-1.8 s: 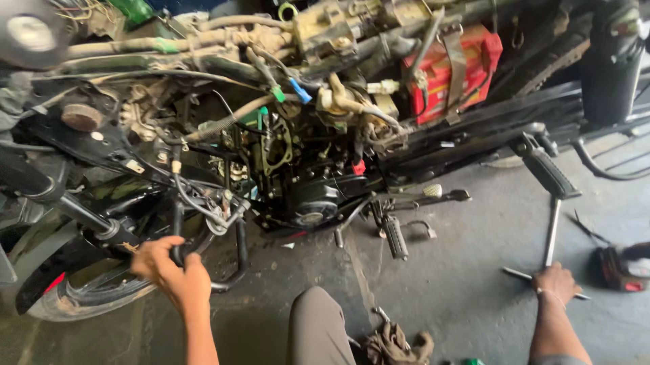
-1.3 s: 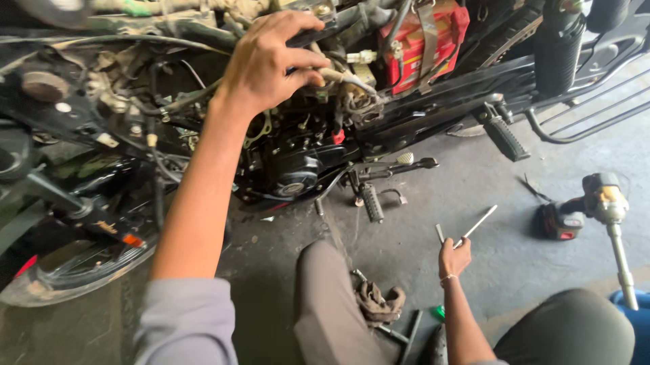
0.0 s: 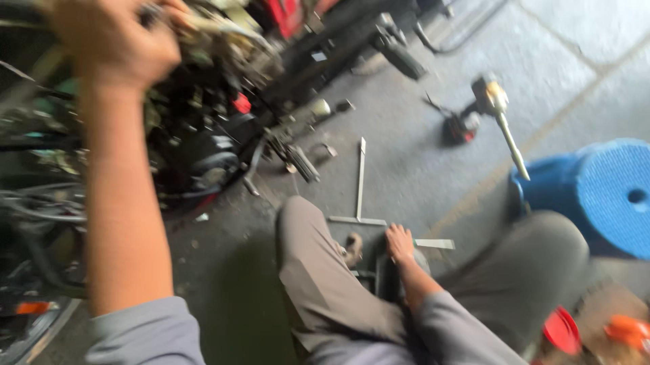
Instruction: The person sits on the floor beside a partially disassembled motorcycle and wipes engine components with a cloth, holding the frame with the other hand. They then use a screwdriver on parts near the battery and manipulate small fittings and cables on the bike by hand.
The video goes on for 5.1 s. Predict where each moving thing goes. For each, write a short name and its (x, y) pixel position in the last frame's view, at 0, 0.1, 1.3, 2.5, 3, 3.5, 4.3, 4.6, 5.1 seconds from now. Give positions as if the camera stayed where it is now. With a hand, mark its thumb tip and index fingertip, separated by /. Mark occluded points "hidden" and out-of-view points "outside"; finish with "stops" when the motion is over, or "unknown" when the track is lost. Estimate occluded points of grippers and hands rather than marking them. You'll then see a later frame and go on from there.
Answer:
green-handled screwdriver: (422, 243) (415, 243) (331, 25) (310, 29) (310, 13) (309, 20) (315, 12) (312, 13) (311, 19)
right hand: (385, 234)/(383, 228) (391, 214)/(389, 210) (372, 67)/(374, 69) (311, 74)/outside (323, 84)/(330, 24) (322, 94)/(333, 60) (326, 78)/(338, 15) (319, 83)/outside (335, 95)/(348, 57)

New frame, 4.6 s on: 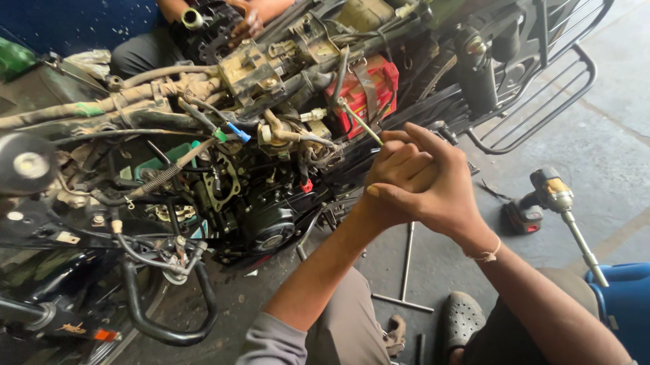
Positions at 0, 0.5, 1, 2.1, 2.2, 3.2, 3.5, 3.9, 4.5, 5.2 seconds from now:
green-handled screwdriver: (374, 136) (369, 132) (378, 135) (458, 116) (452, 118) (443, 118) (440, 117) (443, 122) (446, 124) (435, 109)
left hand: (435, 180)/(431, 176) (440, 185)/(433, 186) (435, 187)/(452, 167) (400, 84)/(386, 91) (398, 84)/(388, 92) (394, 90)/(396, 66) (394, 89)/(395, 71) (395, 88)/(398, 67) (400, 93)/(413, 67) (494, 143)/(490, 145)
right hand: (374, 192)/(394, 130) (388, 199)/(402, 168) (408, 170)/(422, 126) (466, 142)/(456, 134) (457, 141)/(447, 135) (455, 141)/(446, 136) (454, 143)/(446, 132) (461, 142)/(454, 144) (461, 137)/(453, 136) (428, 153)/(460, 100)

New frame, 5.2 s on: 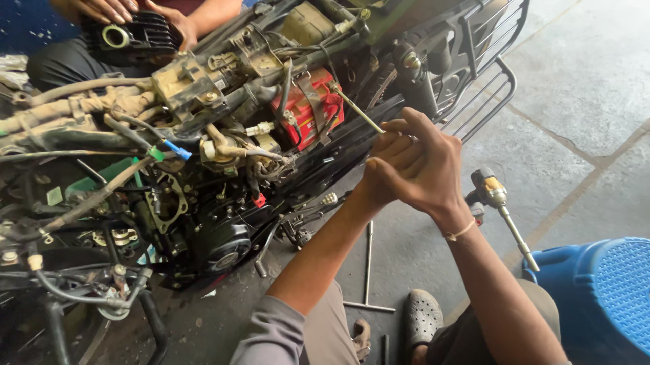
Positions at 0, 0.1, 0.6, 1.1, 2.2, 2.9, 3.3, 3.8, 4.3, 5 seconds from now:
green-handled screwdriver: (372, 123) (370, 122) (367, 119) (377, 120) (402, 261) (379, 284) stops
left hand: (431, 151)/(428, 153) (431, 149)/(428, 150) (434, 157)/(433, 152) (417, 165)/(436, 146) (341, 93)/(337, 87) (345, 91)/(335, 84) (329, 73)/(325, 76) (330, 70)/(325, 70) (331, 71)/(328, 73) (336, 83)/(336, 79)
right hand: (371, 163)/(397, 112) (367, 166)/(392, 117) (366, 163)/(387, 123) (391, 134)/(418, 92) (399, 259)/(395, 249) (357, 99)/(360, 91) (335, 91)/(338, 81) (336, 83)/(339, 61) (338, 72)/(340, 67) (335, 91)/(334, 78)

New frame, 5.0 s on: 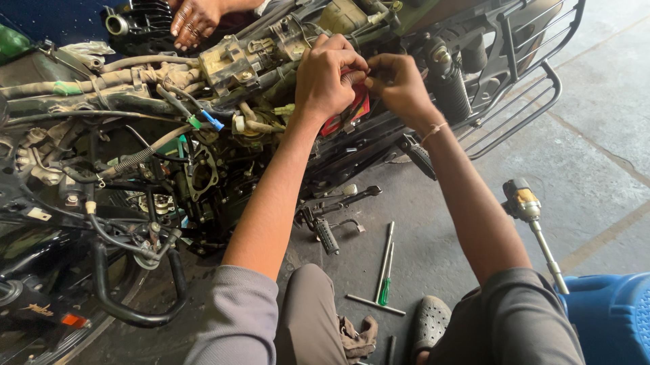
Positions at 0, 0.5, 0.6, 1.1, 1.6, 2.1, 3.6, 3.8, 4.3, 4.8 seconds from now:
left hand: (364, 73)/(363, 69) (364, 69)/(355, 70) (362, 72)/(354, 71) (361, 79)/(358, 69) (362, 69)/(355, 67) (364, 61)/(354, 61) (358, 67)/(352, 70) (358, 69)/(354, 69) (360, 69)/(354, 68) (355, 61)/(355, 57)
right hand: (364, 82)/(364, 69) (368, 81)/(371, 76) (366, 82)/(369, 75) (363, 85)/(369, 77) (367, 70)/(368, 63) (367, 73)/(373, 66) (368, 78)/(371, 66) (366, 80)/(373, 60) (365, 73)/(373, 54) (366, 69)/(377, 49)

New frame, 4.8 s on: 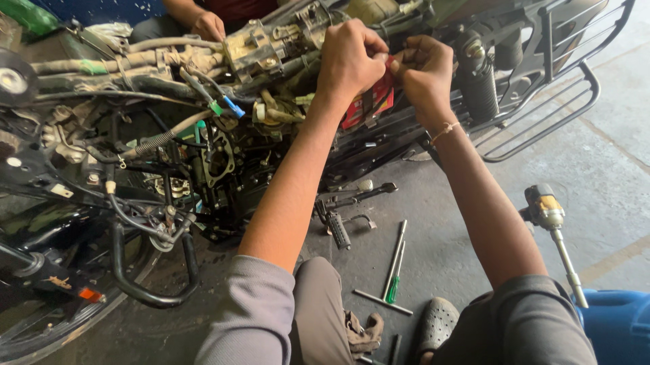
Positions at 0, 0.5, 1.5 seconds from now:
left hand: (382, 52)/(382, 47) (395, 51)/(386, 47) (385, 55)/(389, 60)
right hand: (392, 61)/(405, 40) (401, 63)/(405, 45) (388, 71)/(397, 71)

